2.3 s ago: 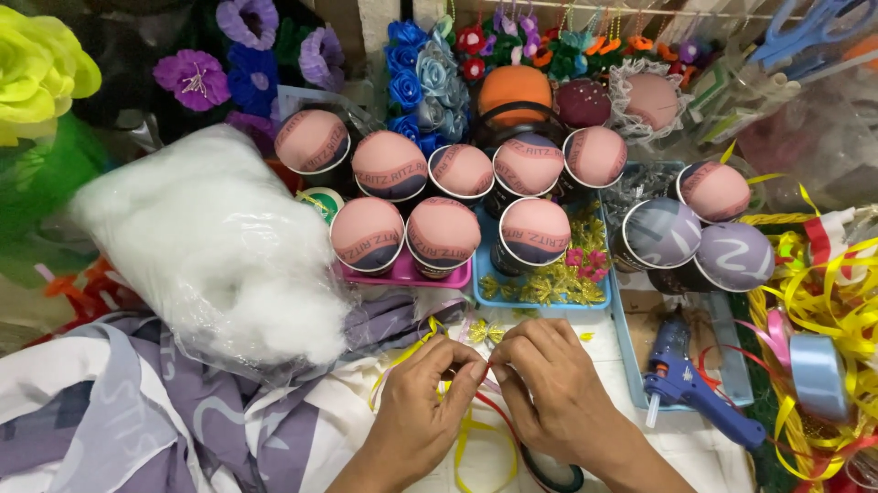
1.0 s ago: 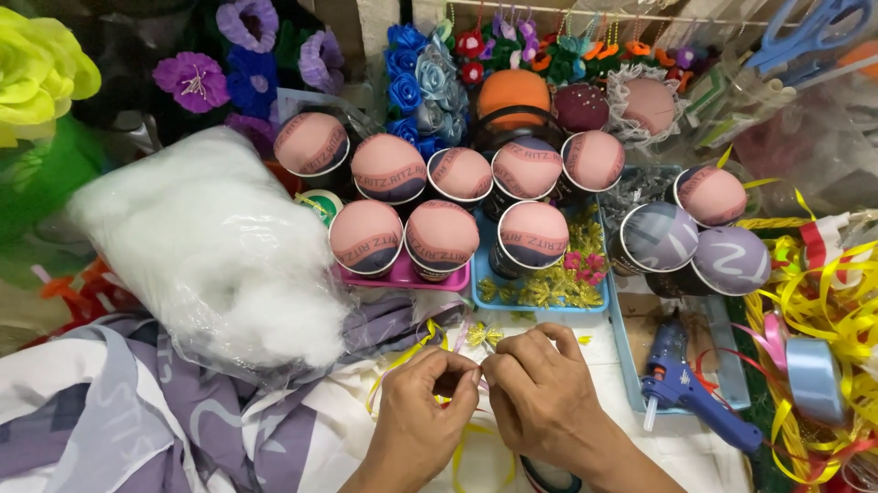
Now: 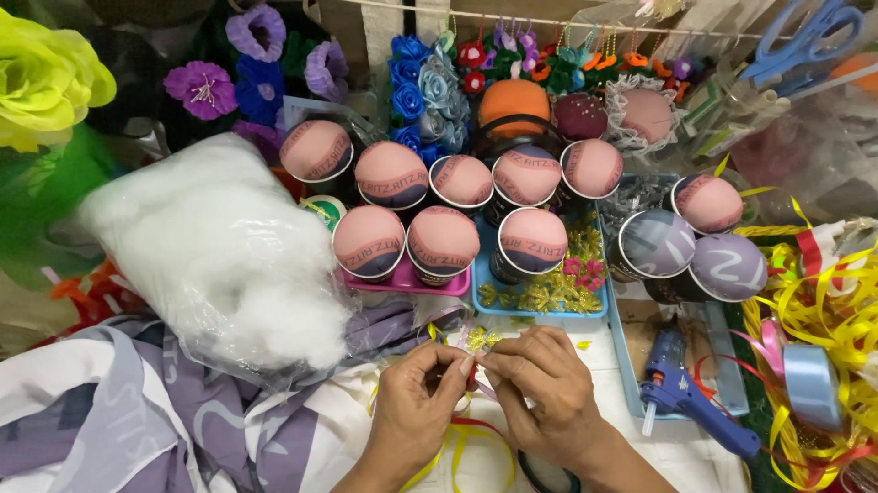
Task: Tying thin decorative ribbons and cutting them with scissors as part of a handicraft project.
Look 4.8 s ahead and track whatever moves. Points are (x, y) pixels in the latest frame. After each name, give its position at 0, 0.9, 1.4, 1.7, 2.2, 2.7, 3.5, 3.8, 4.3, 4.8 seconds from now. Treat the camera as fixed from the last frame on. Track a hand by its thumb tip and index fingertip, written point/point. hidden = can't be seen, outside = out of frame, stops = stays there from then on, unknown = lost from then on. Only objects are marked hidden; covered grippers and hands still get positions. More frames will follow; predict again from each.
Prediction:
thin red ribbon: (472, 378) (471, 382) (470, 389) (458, 395) (450, 389) (462, 386) (464, 387) (457, 384) (448, 393) (442, 377)
sewing needle with white thread: (476, 357) (483, 354) (480, 361) (495, 341) (505, 379) (485, 391) hidden hidden (602, 360) (694, 359)
left hand: (467, 360)/(472, 376) (464, 358)/(477, 362) (463, 359)/(476, 363) (448, 350)/(457, 351) (443, 344)/(454, 348) (463, 360)/(473, 364) (466, 362)/(476, 371) (456, 353)/(468, 360) (437, 337)/(444, 343) (413, 328)/(420, 336)
right hand: (492, 365)/(483, 362) (504, 366)/(486, 348) (490, 371)/(480, 359) (512, 348)/(506, 343) (526, 398)/(521, 390) (503, 417)/(493, 393) (495, 408)/(494, 397) (484, 402)/(486, 393) (646, 369)/(637, 367) (759, 328)/(766, 340)

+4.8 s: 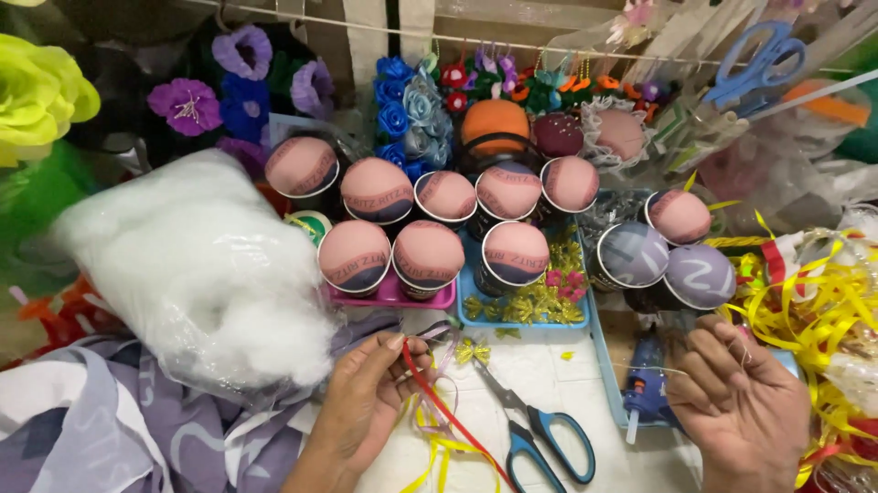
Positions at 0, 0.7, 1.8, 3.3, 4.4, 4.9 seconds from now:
thin red ribbon: (428, 392) (445, 408) (446, 419) (448, 419) (449, 409) (451, 409)
sewing needle with white thread: (672, 367) (556, 374) (470, 379) (467, 398) stops
left hand: (399, 343)/(406, 351) (428, 360)/(434, 369) (437, 372)/(457, 386) (445, 385)/(457, 404) stops
right hand: (731, 335)/(738, 346) (570, 386)/(570, 388) (479, 377)/(487, 389) (480, 393)/(479, 408) (472, 385)/(473, 396) (473, 389)/(475, 401)

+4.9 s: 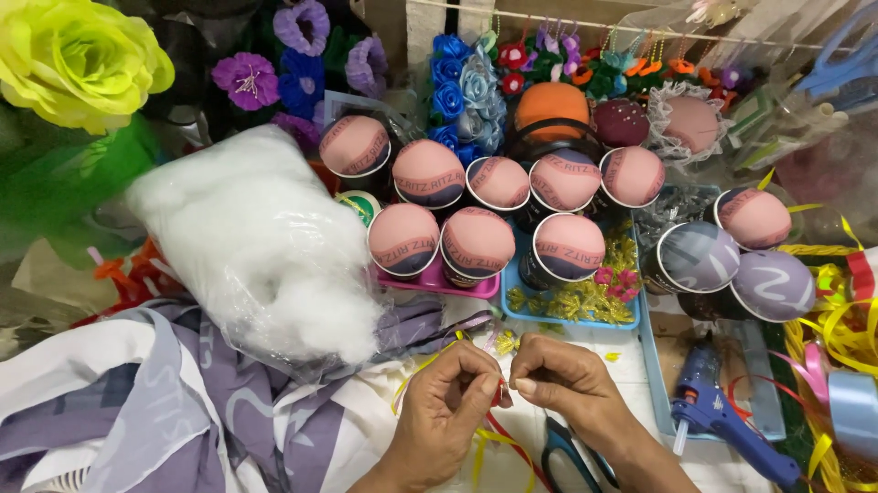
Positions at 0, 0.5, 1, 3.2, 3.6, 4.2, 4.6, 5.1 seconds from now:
thin red ribbon: (495, 400) (496, 397) (489, 393) (473, 403) (484, 399) (482, 407) (494, 412) (501, 400)
sewing needle with white thread: (506, 385) (506, 380) hidden hidden hidden (495, 371) (548, 319) (509, 372)
left hand: (493, 376)/(495, 393) (494, 374)/(497, 389) (485, 364)/(488, 377) (457, 344)/(464, 354) (475, 354)/(480, 370) (481, 367)/(484, 383) (497, 369)/(497, 387) (500, 372)/(501, 387)
right hand: (517, 381)/(517, 393) (514, 376)/(509, 376) (539, 346)/(529, 319) unknown

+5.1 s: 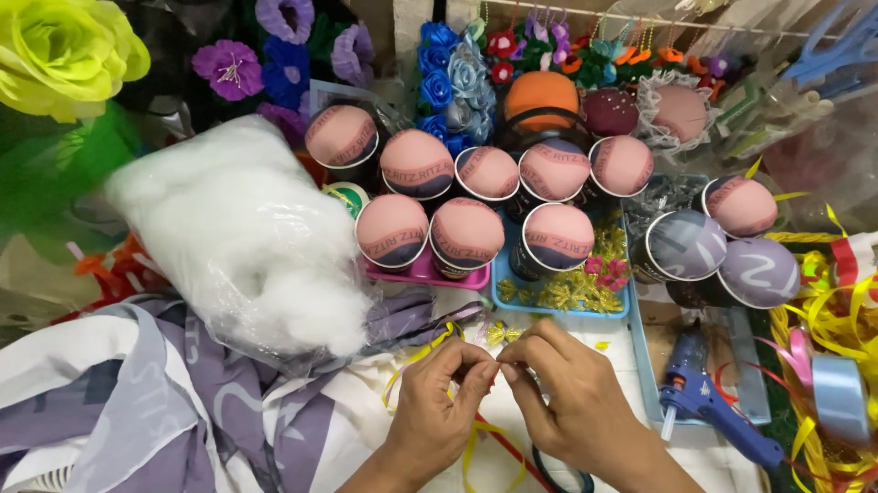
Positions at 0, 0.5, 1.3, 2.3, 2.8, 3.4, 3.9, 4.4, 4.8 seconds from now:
thin red ribbon: (491, 389) (494, 380) (489, 382) (487, 392) (488, 395) (495, 379) (499, 376) (502, 374) (495, 378)

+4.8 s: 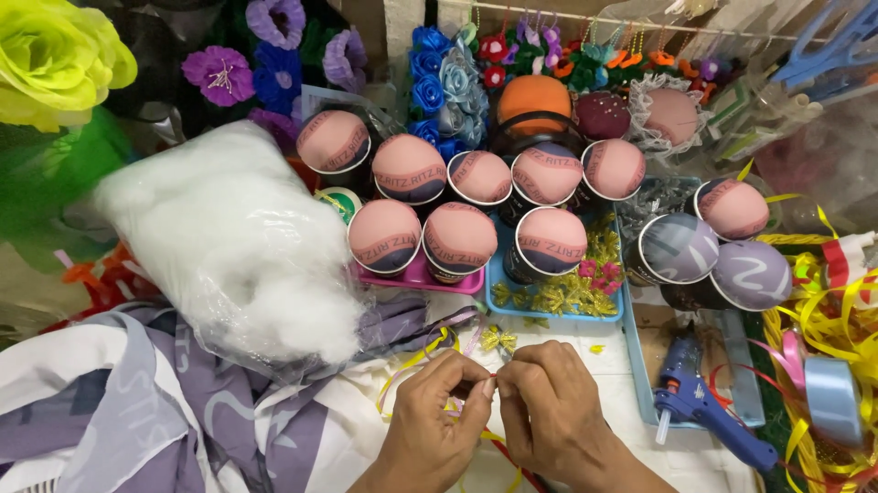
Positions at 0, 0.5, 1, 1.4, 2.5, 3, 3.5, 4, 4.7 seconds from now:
thin red ribbon: (492, 383) (487, 394) (486, 397) (493, 382) (497, 374) (491, 378) (483, 398) (474, 399) (486, 403)
sewing needle with white thread: hidden hidden (503, 348) hidden hidden hidden (488, 363) (486, 362) hidden
left hand: (486, 381)/(487, 393) (482, 374)/(487, 383) (480, 370)/(487, 385) (483, 373)/(490, 377) (491, 378)/(496, 379) (481, 375)/(486, 383) (479, 370)/(489, 372) (472, 363)/(486, 372) (489, 371)/(491, 386)
right hand: (509, 380)/(508, 380) (505, 379)/(498, 373) (524, 365)/(505, 353) (503, 374)/(502, 371) (513, 370)/(511, 373) (504, 374)/(500, 375) (508, 377)/(492, 362) (510, 384)/(493, 355) (507, 377)/(502, 373)

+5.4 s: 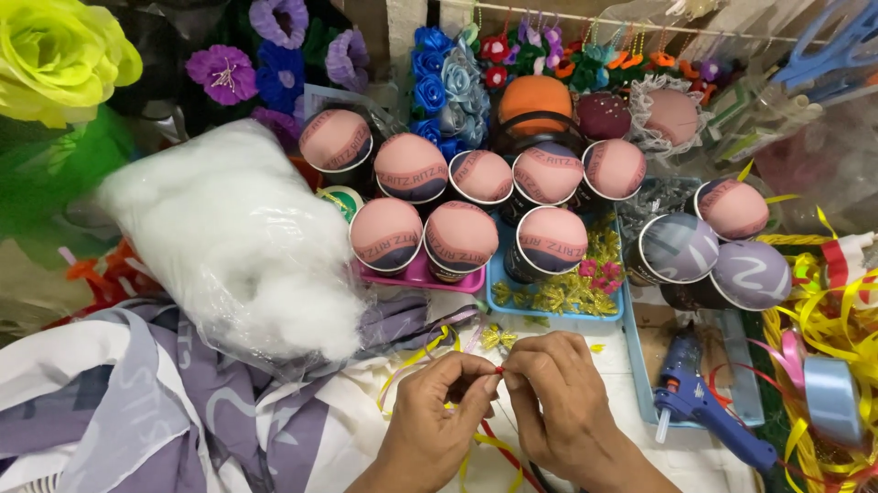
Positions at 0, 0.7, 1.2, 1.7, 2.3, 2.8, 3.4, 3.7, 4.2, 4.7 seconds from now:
thin red ribbon: (497, 378) (490, 397) (490, 398) (492, 393) (501, 378) (495, 380) (489, 400) (486, 397) (492, 400) (498, 382)
left hand: (493, 380)/(495, 380) (488, 377)/(485, 393) (486, 371)/(491, 386) (487, 372)/(497, 379) (497, 386)/(502, 380) (487, 382)/(492, 390) (488, 373)/(491, 380) (479, 368)/(487, 380) (486, 374)/(491, 388) (491, 377)/(499, 381)

